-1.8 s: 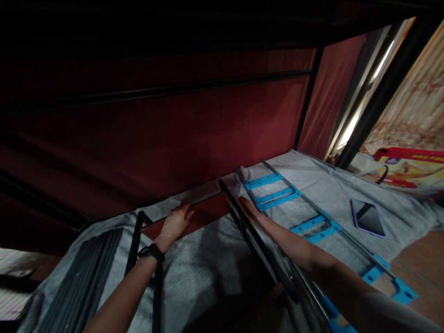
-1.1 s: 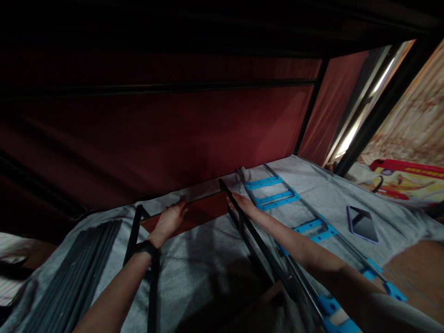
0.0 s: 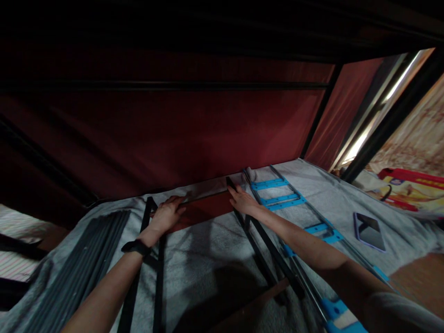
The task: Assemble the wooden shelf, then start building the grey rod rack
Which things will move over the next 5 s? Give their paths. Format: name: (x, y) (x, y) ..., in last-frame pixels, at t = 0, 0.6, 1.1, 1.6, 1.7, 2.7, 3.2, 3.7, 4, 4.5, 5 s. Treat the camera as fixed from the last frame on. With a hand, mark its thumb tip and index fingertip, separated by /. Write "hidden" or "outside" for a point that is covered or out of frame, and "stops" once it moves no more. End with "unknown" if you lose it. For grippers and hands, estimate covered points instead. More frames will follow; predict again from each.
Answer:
small silver screw: hidden hidden hidden (130, 227) (150, 215) (249, 188) (243, 188) (239, 188) (239, 187) hidden hidden
left hand: (184, 207)/(186, 198) (137, 251)/(138, 252) (135, 259)/(133, 259) (126, 230)/(125, 228) (146, 218)/(144, 214) (220, 194)/(220, 186) (230, 192)/(230, 188) stops
right hand: (232, 200)/(229, 187) (232, 201)/(229, 187) (232, 200)/(229, 187) (232, 195)/(229, 184) (230, 195)/(225, 185) (255, 186)/(252, 186) (247, 185)/(246, 187) (241, 185)/(240, 188) (240, 184)/(240, 188) (239, 186)/(239, 190) (238, 188)/(237, 190)

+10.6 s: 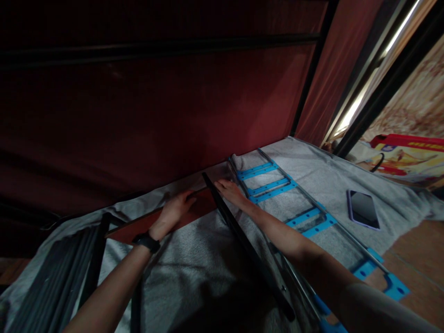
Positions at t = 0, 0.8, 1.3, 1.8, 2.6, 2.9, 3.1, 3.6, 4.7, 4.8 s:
left hand: (196, 198)/(195, 193) (165, 212)/(166, 205) (149, 219)/(154, 213) stops

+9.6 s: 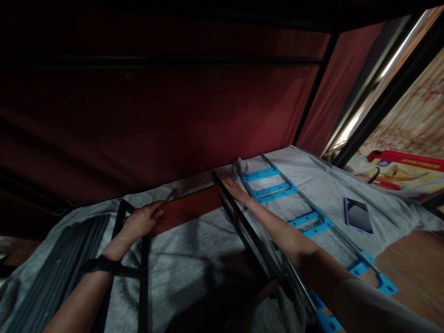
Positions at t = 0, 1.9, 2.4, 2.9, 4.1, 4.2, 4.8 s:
small silver screw: hidden hidden (117, 269) (117, 270) (87, 267) (88, 257) (113, 229)
left hand: (161, 210)/(163, 203) (98, 264)/(101, 259) (106, 276)/(113, 266) (111, 275)/(122, 267) (82, 264)/(85, 265) (77, 258)/(82, 257) (107, 236)/(112, 236)
right hand: (223, 182)/(222, 187) (229, 183)/(229, 186) (228, 194)/(230, 186) stops

